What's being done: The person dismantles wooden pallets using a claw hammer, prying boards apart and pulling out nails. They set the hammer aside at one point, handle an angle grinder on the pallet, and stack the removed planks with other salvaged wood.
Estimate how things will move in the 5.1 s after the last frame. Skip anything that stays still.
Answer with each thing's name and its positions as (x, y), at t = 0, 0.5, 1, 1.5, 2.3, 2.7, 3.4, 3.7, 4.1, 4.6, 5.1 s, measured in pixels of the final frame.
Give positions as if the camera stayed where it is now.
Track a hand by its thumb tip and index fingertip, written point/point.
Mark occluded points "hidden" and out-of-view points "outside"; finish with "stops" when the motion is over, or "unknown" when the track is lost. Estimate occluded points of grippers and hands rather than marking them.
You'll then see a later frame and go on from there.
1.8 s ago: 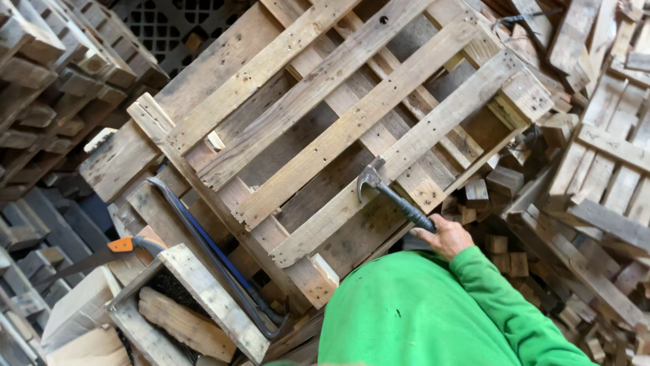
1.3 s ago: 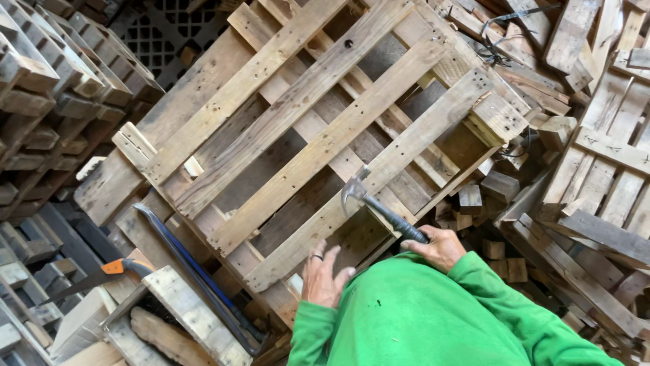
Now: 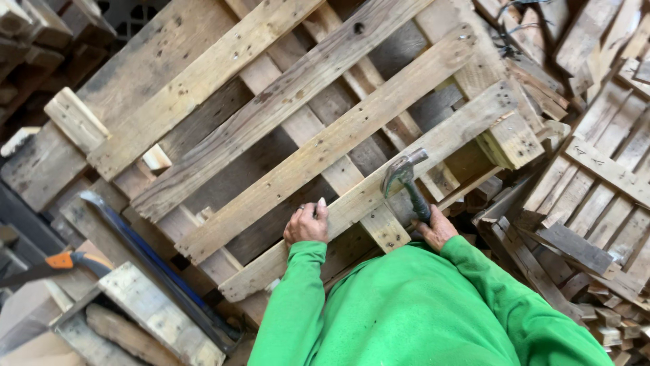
claw hammer with black grip: (413, 191) (414, 186) (407, 174) (408, 166) (418, 185) (393, 208) (341, 165) (271, 116) (256, 147) stops
left hand: (323, 201)/(316, 209) (324, 200)/(317, 209) (319, 191)/(312, 201) (310, 182)/(307, 190) (317, 185)/(314, 192) (317, 187)/(314, 193) (317, 253)/(293, 219) (314, 258)/(293, 224) (314, 270)/(289, 234) (380, 265)/(386, 240) (397, 271)/(406, 230)
right hand: (414, 224)/(421, 212) (415, 221)/(422, 211) (411, 212)/(415, 203) (406, 203)/(411, 194) (422, 240)/(426, 234) (401, 253)/(402, 258) (345, 223)/(356, 195) (251, 179)/(274, 139) (338, 299)/(334, 284) (394, 301)/(396, 290) (404, 289)/(401, 278)

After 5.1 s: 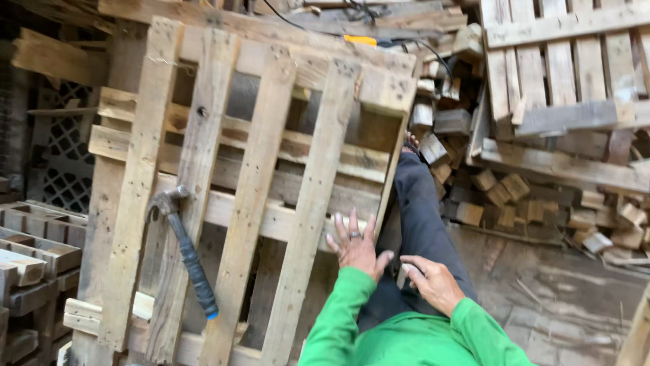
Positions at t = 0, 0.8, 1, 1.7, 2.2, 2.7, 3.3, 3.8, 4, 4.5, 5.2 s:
small grey wooden block: hidden hidden hidden hidden (433, 145) (426, 127) (433, 141) (463, 95) stops
left hand: (391, 256)/(371, 216) (394, 246)/(376, 213) (394, 219)/(380, 198) (371, 61)/(356, 59) (344, 90)/(332, 75) (312, 146)/(295, 128) (320, 141)/(306, 112) (369, 62)/(354, 50) (371, 52)/(353, 47) (374, 52)/(359, 53) (317, 44)/(312, 42)
right hand: (408, 268)/(403, 258) (416, 212)/(407, 206) (416, 196)/(409, 190) (402, 91)/(398, 85) (431, 137)/(444, 136) (426, 125)/(448, 114) (427, 140)/(445, 121) (462, 104)/(467, 97) (439, 132)/(439, 134) (431, 129)/(432, 131) (375, 31)/(373, 22)

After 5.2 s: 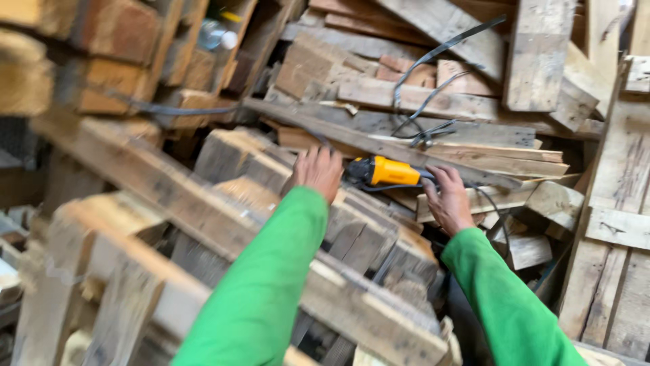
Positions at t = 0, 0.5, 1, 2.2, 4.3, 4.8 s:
black rubber strap: (421, 61) (421, 61) (383, 68) (350, 44) hidden (375, 11)
pale board with nail holes: (416, 100) (416, 100) (416, 100) (416, 100) (416, 100) (439, 84)
left hand: (339, 172)/(334, 165) (337, 190)/(339, 186) (303, 148)/(294, 150) (323, 122)/(317, 134) (321, 123)/(305, 129) (324, 129)/(305, 134)
right hand: (424, 179)/(427, 162) (433, 182)/(436, 164) (380, 112)/(384, 114) (331, 64)/(343, 65) unknown

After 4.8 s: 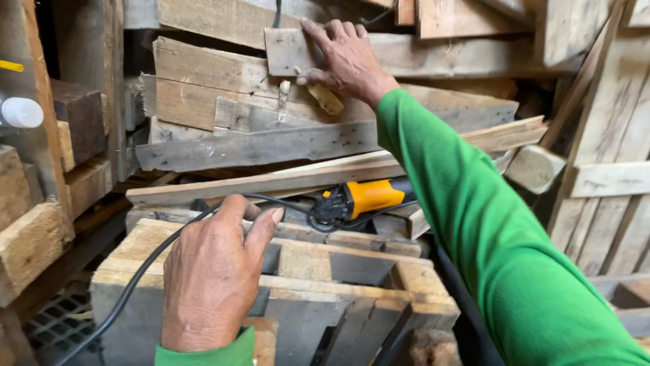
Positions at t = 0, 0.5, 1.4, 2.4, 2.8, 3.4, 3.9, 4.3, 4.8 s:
long rough brown plank: (218, 18) (218, 18) (409, 90) (141, 299) (132, 294) (124, 215) (35, 237) (114, 279) (267, 275)
long smooth orange plank: hidden hidden hidden hidden hidden (428, 54) (432, 56) (455, 100) (553, 223)
left hand: (280, 212)/(251, 221) (281, 203)/(257, 216) (300, 239)/(201, 133) (107, 235)/(132, 222) (97, 279)/(125, 250) (111, 240)/(17, 216) (146, 182)/(134, 163) (173, 189)/(154, 148) (158, 147)/(166, 112)
right hand: (295, 78)/(302, 14) (306, 11)/outside (422, 105)/(428, 82) (412, 55)/(444, 43) (409, 75)/(434, 55) (459, 77)/(457, 66) (453, 80)/(460, 70) (471, 125)/(468, 120) (581, 293)/(581, 259)

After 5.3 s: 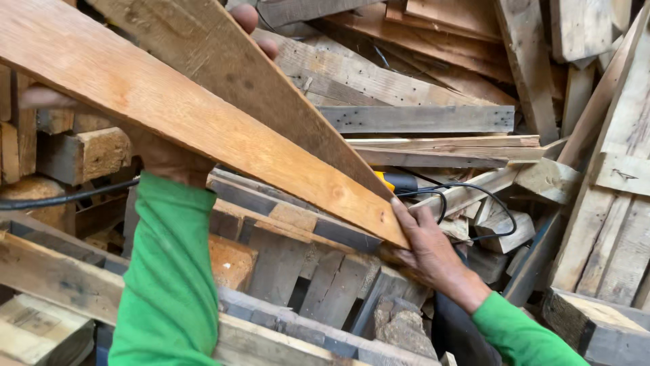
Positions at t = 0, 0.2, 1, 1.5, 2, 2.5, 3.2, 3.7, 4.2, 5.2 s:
long rough brown plank: (208, 51) (175, 39) (150, 89) (162, 63) (194, 122) (146, 92) (220, 143) (290, 142) (351, 142) hidden
long smooth orange plank: (183, 117) (157, 102) (187, 136) (202, 121) (214, 150) (180, 131) (112, 44) (256, 88) (365, 121) outside
long pale pinkish plank: (457, 15) (457, 15) (452, 9) (457, 58) (322, 51) (296, 65) (422, 65) outside outside outside
long pinkish plank: (437, 28) (437, 28) (422, 21) (391, 93) (156, 99) (251, 111) (226, 93) stops
left hand: (64, 85)/(198, 6) (46, 126)/(178, 13) (189, 126)/(155, 67) (182, 86)/(149, 33) (175, 101)/(150, 49) (143, 98)/(123, 46) (120, 42)/outside unknown
right hand: (389, 249)/(397, 199) (372, 255)/(384, 195) outside/(435, 27) (427, 90)/(418, 84) (225, 108)/(214, 132) (325, 113)/(312, 43) (440, 151)/(472, 67) (642, 144)/outside (431, 128)/(499, 46) (424, 102)/(409, 49)

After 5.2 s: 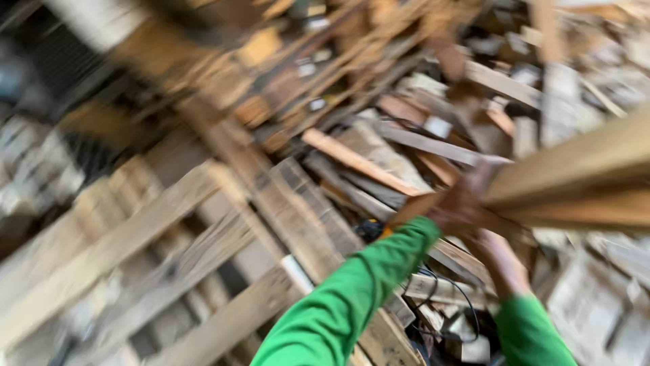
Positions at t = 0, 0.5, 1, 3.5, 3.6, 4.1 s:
long rough brown plank: (569, 168) (329, 237) hidden hidden hidden (100, 293)
long smooth orange plank: (579, 213) hidden hidden hidden hidden (63, 291)
long pale pinkish plank: (528, 203) (271, 226) outside outside outside outside
left hand: (518, 203)/(509, 156) (91, 251)/(142, 211) outside outside outside outside
right hand: (448, 214)/(451, 187) (420, 284)/(428, 256) outside unknown

